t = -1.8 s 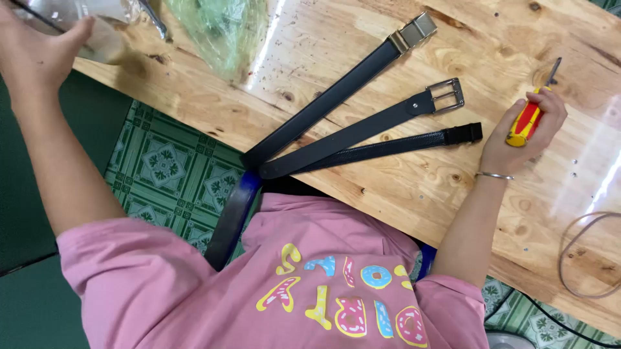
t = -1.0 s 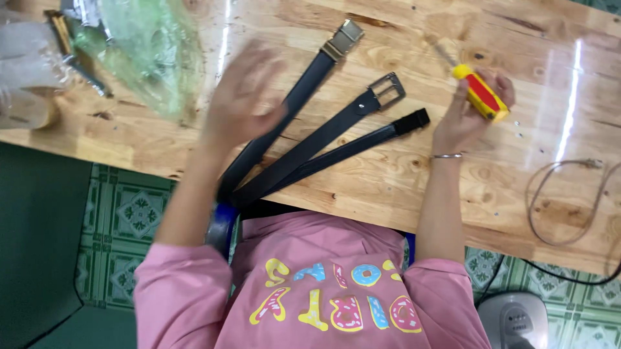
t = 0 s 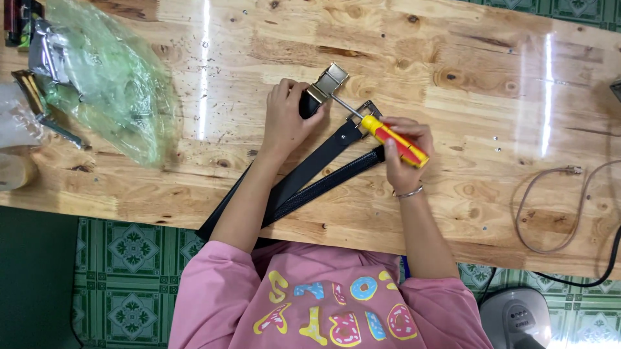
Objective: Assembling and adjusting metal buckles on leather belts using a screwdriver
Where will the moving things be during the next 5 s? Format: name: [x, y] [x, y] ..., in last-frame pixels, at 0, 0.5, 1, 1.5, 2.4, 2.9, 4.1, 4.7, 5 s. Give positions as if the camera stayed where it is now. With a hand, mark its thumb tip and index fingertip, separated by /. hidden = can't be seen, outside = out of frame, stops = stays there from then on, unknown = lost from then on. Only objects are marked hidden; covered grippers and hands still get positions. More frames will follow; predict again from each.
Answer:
yellow and red screwdriver: [384, 134] [380, 138] [391, 121] [388, 121] [383, 129] [382, 129] [413, 130] [410, 122] [368, 125]
right hand: [386, 136]/[398, 133] [380, 143]/[395, 131] [410, 119]/[398, 112] [408, 117]/[395, 109] [395, 131]/[387, 124] [393, 134]/[386, 126] [436, 130]/[424, 124] [424, 125]/[417, 116] [367, 141]/[365, 123]

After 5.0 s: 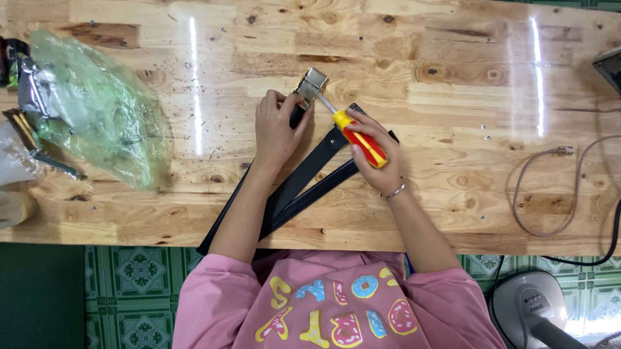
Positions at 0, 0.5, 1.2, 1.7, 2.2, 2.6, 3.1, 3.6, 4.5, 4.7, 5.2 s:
yellow and red screwdriver: [351, 129] [352, 131] [354, 128] [361, 123] [361, 124] [359, 123] [357, 126] [361, 123] [368, 120] [401, 105] [403, 103]
left hand: [308, 110]/[301, 100] [308, 114]/[297, 98] [309, 113]/[298, 98] [309, 113]/[299, 99] [310, 113]/[299, 99] [309, 113]/[299, 98] [309, 113]/[299, 98] [309, 114]/[300, 97] [322, 111]/[311, 77] [322, 105]/[318, 82] [323, 106]/[317, 83]
right hand: [352, 145]/[348, 127] [351, 141]/[348, 130] [352, 138]/[351, 127] [361, 131]/[361, 121] [360, 132]/[360, 122] [358, 132]/[356, 122] [358, 135]/[356, 125] [369, 129]/[368, 121] [372, 129]/[372, 121] [408, 115]/[409, 107] [415, 110]/[415, 104]

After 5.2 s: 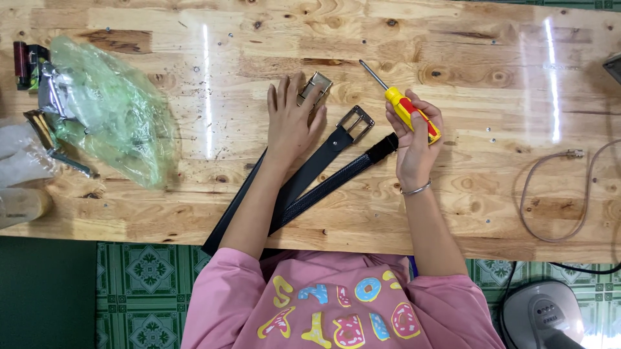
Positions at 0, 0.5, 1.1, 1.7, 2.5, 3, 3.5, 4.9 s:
yellow and red screwdriver: [403, 105] [400, 105] [402, 106] [405, 105] [422, 100] [436, 98] [483, 116] [420, 74]
left hand: [324, 108]/[319, 85] [324, 108]/[315, 87] [323, 108]/[314, 86] [323, 109]/[314, 87] [323, 118]/[314, 101] [346, 143]/[335, 145] [346, 150]/[344, 132] [346, 145]/[341, 143]
right hand: [415, 112]/[415, 105] [411, 111]/[411, 105] [413, 112]/[414, 106] [417, 111]/[418, 103] [434, 108]/[436, 100] [458, 102]/[456, 99] [530, 118]/[501, 120] [429, 105]/[438, 89]

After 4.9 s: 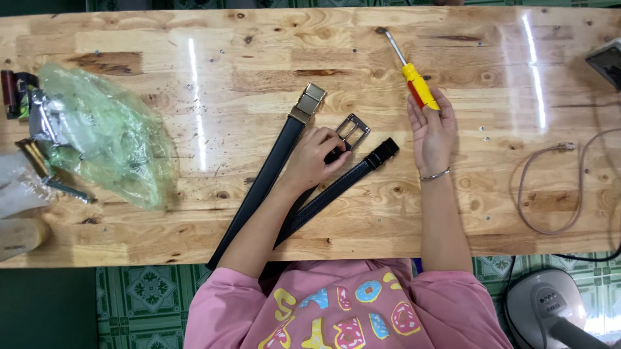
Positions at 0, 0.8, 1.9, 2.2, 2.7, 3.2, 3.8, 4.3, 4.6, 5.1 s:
yellow and red screwdriver: [413, 78] [443, 98] [420, 83] [453, 93] [447, 95] [481, 113] [454, 96] [442, 103] [455, 91] [422, 124]
right hand: [424, 108]/[432, 91] [474, 111]/[467, 106] [444, 106]/[436, 99] [481, 108]/[471, 107] [477, 110]/[464, 110] [529, 121]/[507, 123] [487, 112]/[472, 115] [477, 110]/[465, 108] [482, 111]/[469, 112] [474, 102]/[463, 114]

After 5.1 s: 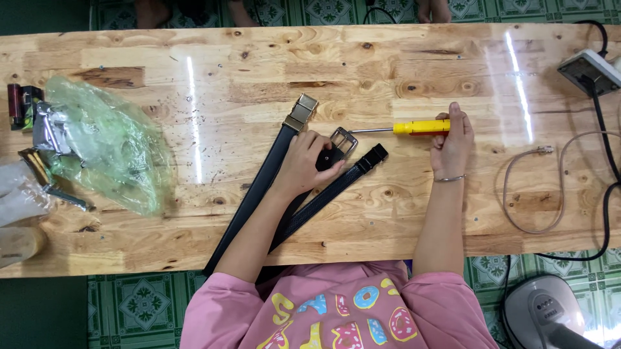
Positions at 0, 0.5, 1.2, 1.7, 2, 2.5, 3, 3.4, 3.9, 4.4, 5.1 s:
yellow and red screwdriver: [409, 128] [438, 130] [435, 110] [434, 101] [433, 103] [434, 105] [419, 138] [383, 127] [390, 123] [379, 136] [347, 134]
left hand: [342, 162]/[331, 148] [340, 166]/[322, 162] [345, 156]/[336, 140] [346, 159]/[320, 121] [345, 158]/[326, 124] [348, 159]/[329, 124] [348, 157]/[336, 125] [349, 156]/[341, 127] [349, 157]/[328, 118] [348, 158]/[323, 117] [285, 132]/[283, 108]
right hand: [456, 105]/[448, 117] [454, 110]/[443, 119] [487, 118]/[468, 116] [477, 118]/[465, 111] [477, 117]/[463, 110] [479, 117]/[466, 110] [483, 131]/[465, 127] [392, 109]/[387, 107] [365, 116]/[367, 117] [356, 129]/[365, 131] [326, 144]/[338, 131]

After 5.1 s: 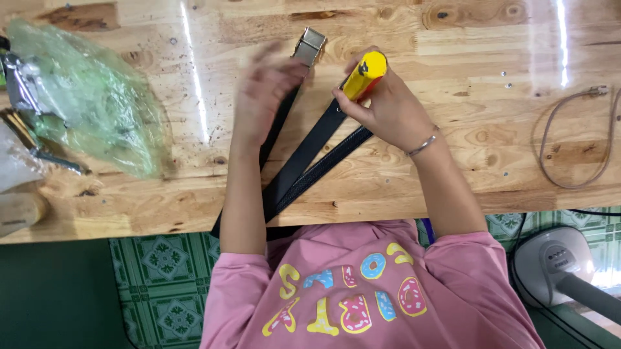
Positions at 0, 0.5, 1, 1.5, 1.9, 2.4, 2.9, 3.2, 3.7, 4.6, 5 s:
yellow and red screwdriver: [361, 80] [354, 64] [450, 42] [468, 58] [443, 55] [406, 80] [407, 85] [408, 86] [405, 86] [401, 84] [488, 71]
left hand: [286, 80]/[281, 50] [263, 57]/[268, 47] [342, 125]/[322, 139] [383, 148]/[373, 153] [333, 111]/[337, 102] [334, 116]/[333, 96] [334, 117]/[331, 99] [335, 117]/[331, 98] [334, 117]/[332, 98] [335, 117]/[331, 98] [363, 120]/[357, 109]
right hand: [335, 93]/[349, 77] [338, 91]/[357, 30] [476, 32]/outside [506, 33]/[526, 20] [485, 39]/[499, 24] [424, 77]/[460, 47] [419, 90]/[458, 60] [420, 92]/[460, 62] [416, 93]/[455, 63] [412, 89]/[444, 55] [535, 53]/[565, 32]

